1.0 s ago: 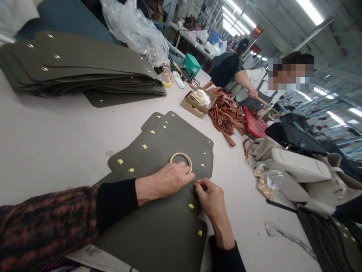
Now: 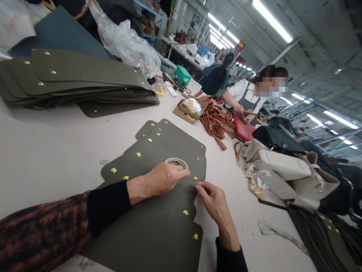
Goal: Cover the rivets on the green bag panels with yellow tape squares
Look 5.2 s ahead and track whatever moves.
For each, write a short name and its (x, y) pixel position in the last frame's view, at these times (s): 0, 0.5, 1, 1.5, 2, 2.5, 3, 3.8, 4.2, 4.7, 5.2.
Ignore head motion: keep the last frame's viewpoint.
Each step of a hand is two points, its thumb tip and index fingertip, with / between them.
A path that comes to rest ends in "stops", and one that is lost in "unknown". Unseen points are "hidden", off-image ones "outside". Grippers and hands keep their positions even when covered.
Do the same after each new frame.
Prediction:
yellow tape roll: (176, 166) (181, 170) (186, 164) (180, 154) (176, 156) (176, 156) (178, 157) (184, 162) (184, 160) (181, 160) (180, 160)
yellow tape square: hidden hidden (200, 175) (204, 170) (199, 176) (197, 175) (197, 175) (194, 182) (193, 186) stops
left hand: (182, 177)/(185, 178) (188, 182)/(193, 175) (195, 177)/(192, 182) (187, 164)/(187, 164) (184, 167)/(184, 167) (184, 168)/(184, 168) (187, 169)/(185, 169) (191, 173)/(199, 165) (191, 169)/(189, 172) (186, 171)/(186, 174) (186, 172)/(186, 174)
right hand: (197, 187)/(193, 189) (193, 184)/(189, 183) (199, 176)/(197, 179) (206, 169)/(204, 170) (200, 176)/(198, 179) (201, 175)/(204, 171) (199, 175)/(197, 178) (196, 173)/(191, 172) (196, 172)/(194, 173) (199, 166)/(197, 171) (198, 166)/(197, 165)

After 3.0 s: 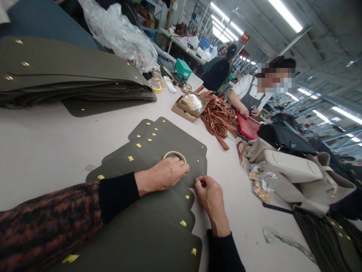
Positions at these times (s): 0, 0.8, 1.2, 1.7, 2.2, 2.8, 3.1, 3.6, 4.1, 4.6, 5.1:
yellow tape roll: (175, 161) (181, 167) (181, 164) (179, 164) (177, 163) (177, 164) (177, 164) (176, 163) (177, 164) (173, 163) (177, 157)
yellow tape square: (196, 180) (193, 188) (191, 194) stops
left hand: (185, 174)/(183, 174) (190, 180)/(198, 170) (189, 175)/(187, 178) (184, 176)/(184, 179) (184, 177)/(184, 180) (183, 177)/(184, 180) (184, 177)/(184, 179) (183, 176)/(183, 179) (183, 176)/(184, 179) (180, 175)/(182, 176) (182, 167)/(188, 166)
right hand: (198, 180)/(196, 183) (195, 180)/(190, 178) (195, 178)/(193, 179) (198, 171)/(197, 175) (197, 170)/(197, 168) (202, 167)/(199, 167) (196, 169)/(196, 175) (197, 170)/(196, 176) (200, 174)/(198, 174) (197, 171)/(194, 173) (205, 181)/(202, 178)

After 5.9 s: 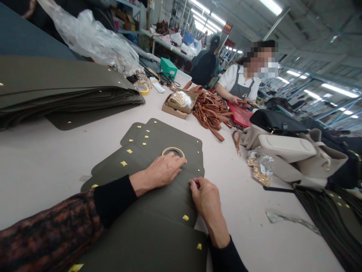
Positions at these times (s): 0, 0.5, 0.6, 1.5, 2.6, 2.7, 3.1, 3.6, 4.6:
yellow tape roll: (173, 157) (178, 162) (179, 165) (181, 165) (176, 166) (177, 166) (177, 167) (177, 167) (182, 166)
yellow tape square: hidden hidden hidden (197, 175) (203, 175) (200, 184) (195, 187) stops
left hand: (179, 170)/(184, 164) (186, 171)/(193, 167) (188, 175)/(198, 165) (191, 175)/(188, 177) (185, 181)/(186, 178) (186, 181)/(187, 179) (184, 181)/(186, 181) (186, 181)/(186, 181) (190, 177)/(199, 163)
right hand: (193, 181)/(191, 184) (197, 178)/(194, 175) (196, 178)/(193, 173) (198, 177)/(195, 178) (203, 173)/(203, 176) (202, 182)/(202, 187) (196, 186)/(195, 192) (202, 189)/(199, 189) (199, 179)/(197, 171)

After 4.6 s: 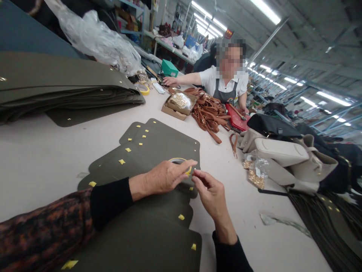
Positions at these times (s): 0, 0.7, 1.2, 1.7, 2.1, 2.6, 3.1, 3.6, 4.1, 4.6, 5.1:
yellow tape roll: (179, 166) (182, 158) (186, 154) (177, 156) (177, 156) (174, 146) (183, 152) (185, 153) (187, 154) (179, 153) (179, 153)
left hand: (187, 176)/(196, 163) (192, 165)/(191, 168) (193, 164)/(191, 167) (185, 168)/(185, 170) (183, 165)/(184, 167) (180, 155)/(182, 157) (190, 161)/(196, 158) (191, 165)/(195, 162) (193, 164)/(192, 167) (186, 164)/(186, 165) (184, 163)/(186, 166)
right hand: (196, 179)/(194, 172) (199, 169)/(196, 169) (201, 160)/(201, 165) (195, 166)/(195, 171) (198, 166)/(200, 162) (196, 166)/(193, 167) (200, 164)/(197, 161) (196, 166)/(193, 167) (200, 159)/(199, 164) (196, 163)/(195, 168) (201, 163)/(199, 163)

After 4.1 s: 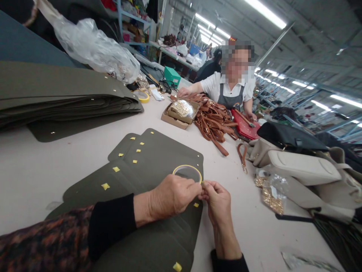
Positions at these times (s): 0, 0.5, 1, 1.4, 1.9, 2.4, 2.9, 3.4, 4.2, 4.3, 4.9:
yellow tape roll: (187, 176) (179, 171) (178, 171) (177, 166) (173, 157) (185, 174) (184, 170) (174, 165) (172, 158) stops
yellow tape square: (203, 184) (197, 185) (198, 185) (196, 184) (195, 200) (195, 199) (195, 199) (195, 199) (195, 199) (195, 199) hidden
yellow tape square: hidden hidden hidden hidden hidden hidden (198, 179) (198, 176) (197, 174) (196, 173) (192, 191)
olive green bag panel: hidden hidden hidden hidden hidden hidden hidden (162, 166) (162, 166) (162, 165) (159, 174)
left hand: (194, 189)/(193, 193) (186, 185)/(186, 188) (184, 184)/(186, 188) (184, 176)/(185, 178) (181, 164)/(184, 164) (194, 188)/(201, 178) (192, 182)/(191, 186) (183, 176)/(183, 179) (177, 167)/(180, 169) stops
right hand: (203, 181)/(202, 186) (199, 185)/(198, 190) (205, 185)/(203, 183) (199, 183)/(196, 186) (199, 193)/(196, 198) (199, 189)/(195, 186) (198, 181)/(197, 185) (199, 175)/(198, 181) (198, 174)/(195, 177) (198, 173)/(195, 176) (194, 190)/(192, 195)

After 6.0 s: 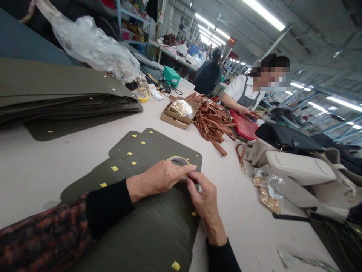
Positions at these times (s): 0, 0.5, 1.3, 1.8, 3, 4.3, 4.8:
yellow tape roll: (178, 165) (176, 168) (175, 172) (173, 174) (179, 171) (173, 168) (173, 168)
left hand: (183, 178)/(194, 168) (185, 178)/(184, 178) (181, 185)/(181, 186) (179, 189)/(181, 189) (188, 183)/(197, 172) (181, 180)/(181, 183) (179, 179)/(181, 182)
right hand: (190, 181)/(186, 176) (192, 182)/(188, 183) (192, 192)/(192, 199) (194, 192)/(195, 183) (195, 185)/(192, 179) (195, 179)/(194, 183) (199, 181)/(197, 181)

